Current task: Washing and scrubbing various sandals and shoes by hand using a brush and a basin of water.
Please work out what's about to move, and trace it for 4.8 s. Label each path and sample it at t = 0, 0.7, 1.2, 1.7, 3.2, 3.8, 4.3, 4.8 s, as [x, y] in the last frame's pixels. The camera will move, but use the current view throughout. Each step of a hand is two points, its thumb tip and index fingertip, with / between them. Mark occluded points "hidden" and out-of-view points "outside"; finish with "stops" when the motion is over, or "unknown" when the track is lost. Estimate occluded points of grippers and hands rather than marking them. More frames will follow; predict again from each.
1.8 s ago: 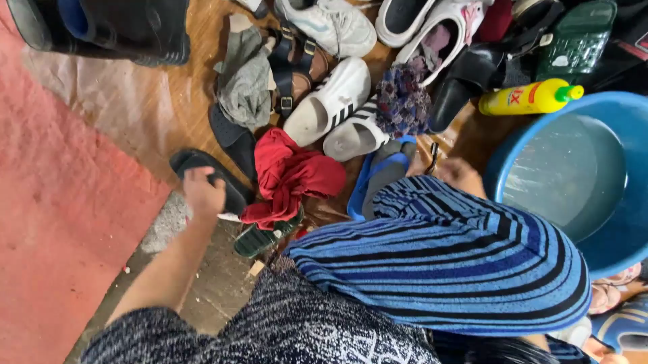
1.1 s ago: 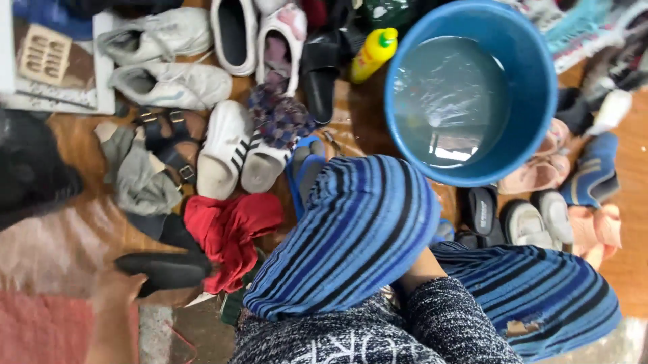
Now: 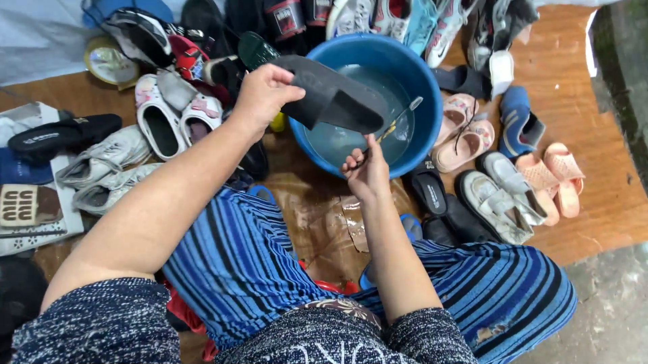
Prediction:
black slide sandal: [326, 95] [275, 123] stops
dark toothbrush: [391, 127] [361, 136] [339, 123] [329, 138] [299, 141] [340, 147] [328, 123] [325, 136]
left hand: [298, 95]/[294, 83] [280, 148]/[278, 114] [277, 159]/[277, 123] [280, 163]/[274, 127] [279, 159]/[268, 133] [278, 163]/[266, 132] [274, 153]/[267, 130] [265, 136]/[268, 130]
right hand: [374, 136]/[365, 138] [365, 151]/[369, 151] [353, 143]/[353, 138] [337, 162]/[338, 151] [311, 161]/[309, 150] [349, 162]/[345, 154] [344, 148]/[339, 132] [337, 160]/[332, 147]

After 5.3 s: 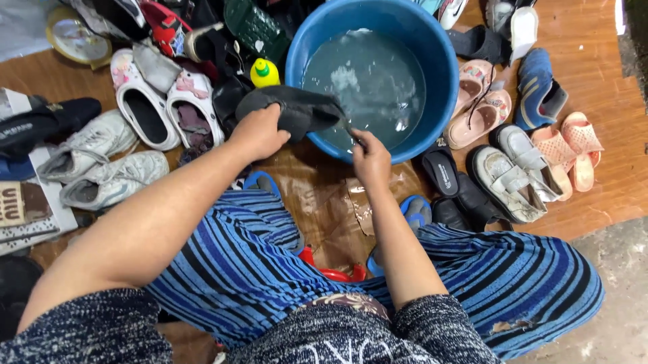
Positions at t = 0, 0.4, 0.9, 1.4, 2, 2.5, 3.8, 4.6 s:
black slide sandal: [290, 109] [288, 108] [288, 108] [291, 110] [290, 108] [288, 106] [293, 122] [289, 109]
dark toothbrush: [349, 128] [352, 121] [370, 129] [328, 130] [344, 129] [355, 121] [357, 127] [339, 116]
left hand: [284, 132]/[276, 122] [287, 132]/[273, 112] [286, 133]/[270, 111] [288, 140]/[278, 113] [290, 138]/[274, 110] [290, 129]/[266, 106] [277, 132]/[269, 109] [267, 116]/[273, 88]
right hand: [358, 149]/[353, 133] [361, 148]/[357, 133] [382, 141]/[377, 137] [340, 146]/[330, 132] [354, 149]/[348, 135] [364, 149]/[361, 135] [367, 148]/[362, 135] [348, 151]/[345, 128]

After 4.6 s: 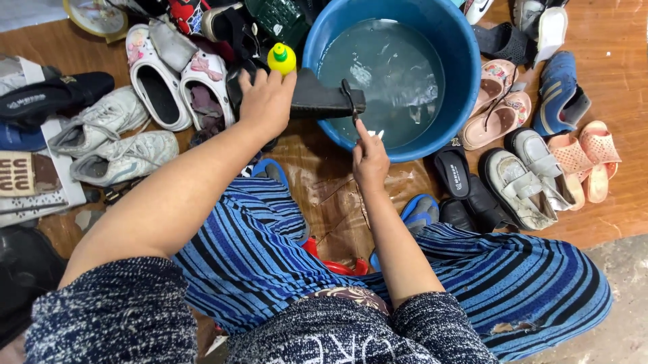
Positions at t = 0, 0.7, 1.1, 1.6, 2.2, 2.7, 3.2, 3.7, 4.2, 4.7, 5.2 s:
dark toothbrush: [353, 107] [383, 131] [346, 127] [338, 118] [389, 129] [360, 122] [373, 114] [370, 117] [358, 128] [332, 117] [368, 108]
left hand: [281, 103]/[289, 75] [283, 108]/[281, 77] [287, 113]/[271, 86] [287, 119]/[272, 90] [294, 121]/[277, 92] [293, 120]/[285, 97] [292, 123]/[289, 95] [291, 122]/[280, 92] [292, 120]/[279, 91] [288, 120]/[277, 91] [273, 122]/[264, 97]
right hand: [360, 143]/[359, 120] [397, 136]/[393, 137] [356, 140]/[351, 130] [353, 145]/[350, 136] [397, 133]/[393, 133] [368, 137]/[365, 129] [382, 137]/[381, 130] [378, 139]/[376, 131] [359, 137]/[355, 129] [344, 139]/[344, 133] [374, 130]/[373, 124]

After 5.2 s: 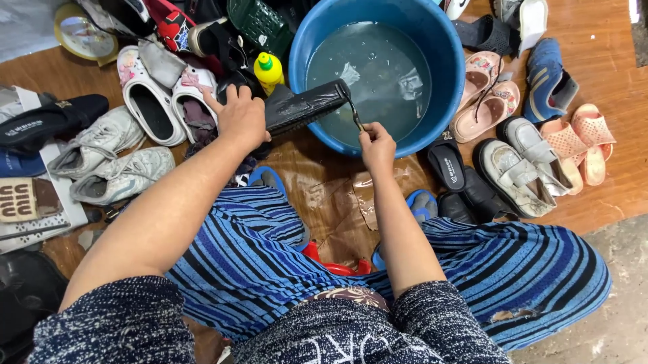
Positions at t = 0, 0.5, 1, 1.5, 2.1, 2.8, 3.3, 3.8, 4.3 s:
black slide sandal: [290, 109] [291, 110] [293, 111] [293, 113] [294, 110] [296, 109] [298, 127] stops
dark toothbrush: [355, 114] [362, 115] [370, 104] [367, 106] [363, 107] [366, 105] [369, 109] [366, 105] [373, 133]
left hand: [263, 135]/[252, 110] [257, 142]/[248, 119] [261, 142]/[251, 118] [261, 145]/[252, 119] [261, 144]/[250, 122] [265, 141]/[251, 125] [267, 153]/[251, 139] [268, 155]/[248, 144] [278, 141]/[259, 132]
right hand: [363, 135]/[362, 129] [374, 136]/[373, 132] [383, 126]/[381, 119] [379, 130]/[376, 124] [373, 127]/[370, 123] [375, 127]/[375, 121] [381, 128]/[379, 122] [378, 128]/[375, 122] [392, 134]/[387, 138]

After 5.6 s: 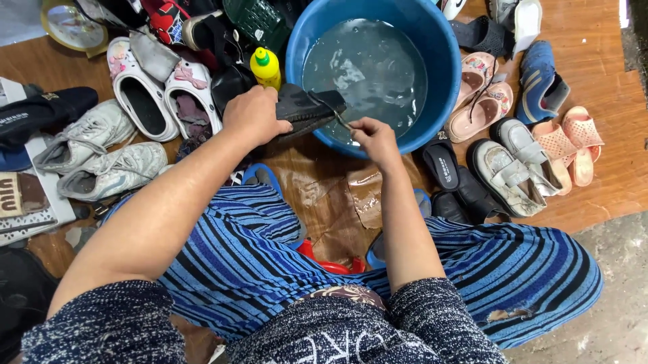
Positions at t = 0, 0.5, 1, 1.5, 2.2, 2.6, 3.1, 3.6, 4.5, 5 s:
dark toothbrush: [335, 113] [377, 124] [320, 118] [337, 118] [340, 108] [359, 113] [341, 107] [340, 110] [325, 131] [334, 125]
left hand: [285, 127]/[270, 106] [285, 117]/[269, 103] [279, 114]/[266, 105] [277, 114]/[267, 111] [275, 113]/[268, 113] [275, 112]/[266, 110] [275, 114]/[266, 110] [279, 115]/[265, 106] [271, 105]/[256, 103] [266, 109]/[252, 106]
right hand: [352, 133]/[350, 126] [381, 130]/[378, 126] [325, 132]/[325, 123] [341, 132]/[341, 125] [345, 124]/[346, 119] [372, 128]/[371, 123] [349, 130]/[348, 122] [348, 129]/[348, 121] [346, 146]/[342, 137] [355, 141]/[350, 133]

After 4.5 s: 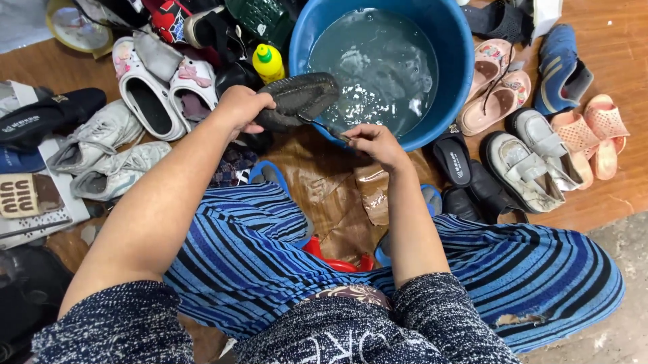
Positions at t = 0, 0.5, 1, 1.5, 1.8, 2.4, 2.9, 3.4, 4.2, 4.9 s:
dark toothbrush: [328, 128] [337, 122] [364, 109] [345, 105] [346, 102] [351, 100] [356, 103] [357, 104] [341, 117] [339, 117]
left hand: [273, 103]/[258, 102] [268, 107]/[254, 105] [269, 109]/[253, 105] [269, 110]/[256, 106] [267, 109]/[254, 105] [255, 105]/[256, 109] [267, 109]/[257, 107] [266, 113]/[256, 109] [258, 96]/[244, 99] [256, 88]/[248, 94]
right hand: [350, 144]/[346, 135] [359, 138]/[354, 131] [377, 124]/[376, 120] [354, 123]/[352, 116] [356, 124]/[352, 119] [363, 120]/[361, 112] [371, 121]/[368, 115] [375, 123]/[370, 118] [356, 134]/[353, 124] [347, 129]/[346, 118]

